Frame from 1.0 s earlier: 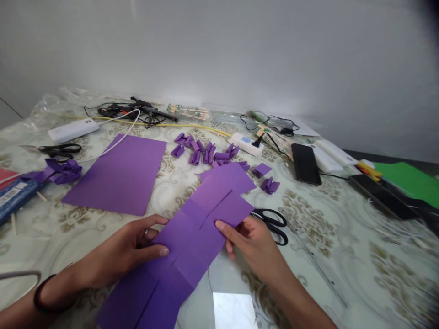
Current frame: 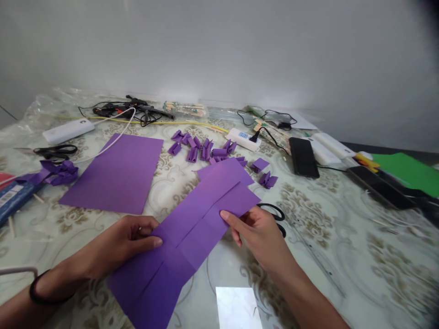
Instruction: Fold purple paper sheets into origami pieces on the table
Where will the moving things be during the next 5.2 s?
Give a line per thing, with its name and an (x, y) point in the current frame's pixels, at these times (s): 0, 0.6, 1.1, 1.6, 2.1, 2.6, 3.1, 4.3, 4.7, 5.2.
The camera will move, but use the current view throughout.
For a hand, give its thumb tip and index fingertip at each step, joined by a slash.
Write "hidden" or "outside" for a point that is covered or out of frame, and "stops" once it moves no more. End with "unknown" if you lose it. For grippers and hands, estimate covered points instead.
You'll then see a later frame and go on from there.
creased purple origami paper: (182, 246) (182, 245) (183, 247) (184, 245) (182, 240) (183, 239) (183, 238) (183, 237) (184, 235) (189, 228)
left hand: (166, 240)/(150, 248) (166, 240)/(154, 249) (167, 240)/(157, 248) (166, 243)/(159, 250) (165, 238)/(140, 246) (165, 236)/(144, 247) (165, 238)/(146, 249) (163, 235)/(148, 246) (163, 235)/(166, 241) (154, 227)/(156, 235)
right hand: (219, 210)/(236, 230) (219, 209)/(234, 227) (218, 213)/(235, 237) (211, 221)/(224, 239) (217, 214)/(237, 243) (219, 213)/(236, 244) (219, 213)/(235, 243) (218, 217)/(238, 246) (221, 215)/(239, 246) (226, 215)/(235, 242)

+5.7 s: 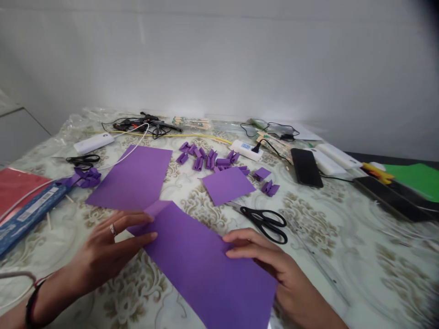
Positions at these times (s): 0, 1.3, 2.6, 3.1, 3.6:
creased purple origami paper: (202, 263) (191, 241) (192, 228) (193, 228) (192, 232)
left hand: (136, 235)/(156, 237) (137, 226)/(152, 225) (148, 231)/(154, 229) (162, 236)/(153, 235) (160, 234)/(144, 248)
right hand: (241, 266)/(225, 259) (231, 281)/(221, 246) (226, 234)/(231, 244) (219, 233)/(228, 246) (207, 238)/(209, 247)

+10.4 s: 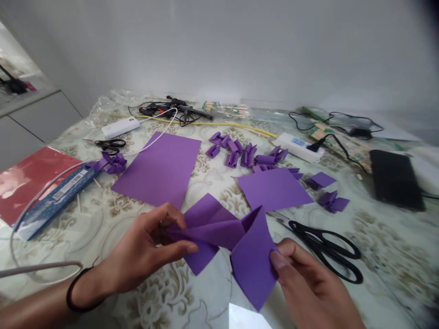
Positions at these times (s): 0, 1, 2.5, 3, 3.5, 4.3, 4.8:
creased purple origami paper: (225, 240) (228, 250) (233, 244) (223, 261) (221, 272) (221, 260) (218, 267)
left hand: (198, 244)/(183, 232) (193, 239)/(185, 223) (197, 244)/(198, 220) (203, 263)/(198, 276) (207, 278)/(186, 292) (213, 275)/(205, 267) (212, 264)/(201, 278)
right hand: (266, 244)/(267, 270) (249, 264)/(248, 277) (254, 258)/(255, 268) (237, 283)/(237, 285) (227, 288)/(239, 306) (235, 266)/(239, 282) (233, 267)/(238, 287)

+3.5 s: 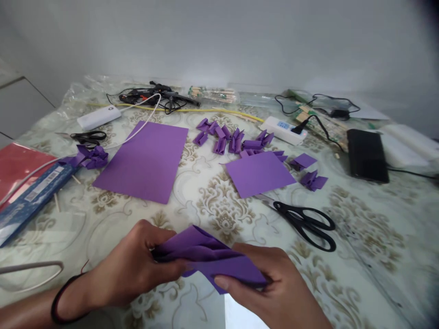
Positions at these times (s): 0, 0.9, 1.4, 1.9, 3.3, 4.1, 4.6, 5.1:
creased purple origami paper: (208, 257) (208, 245) (205, 253) (208, 241) (198, 240) (198, 248) (198, 248) (212, 258)
left hand: (194, 264)/(174, 280) (198, 261)/(193, 254) (198, 250)/(189, 265) unknown
right hand: (214, 271)/(226, 285) (222, 249)/(226, 264) (219, 251)/(225, 268) (246, 246)/(248, 253) (261, 254)/(269, 260) (259, 255)/(269, 269) (234, 249)/(249, 277) (233, 245)/(236, 263)

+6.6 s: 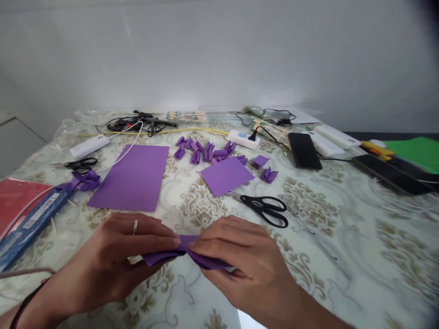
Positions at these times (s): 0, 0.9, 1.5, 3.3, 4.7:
creased purple origami paper: (185, 249) (187, 251) (190, 269) (189, 231) (194, 228)
left hand: (170, 254)/(188, 246) (168, 286)/(186, 263) (167, 259)/(175, 251) (176, 247)/(167, 211) (184, 242)/(181, 257)
right hand: (197, 248)/(187, 256) (195, 290)/(189, 265) (208, 260)/(208, 252) (200, 242)/(209, 237) (185, 234)/(185, 228)

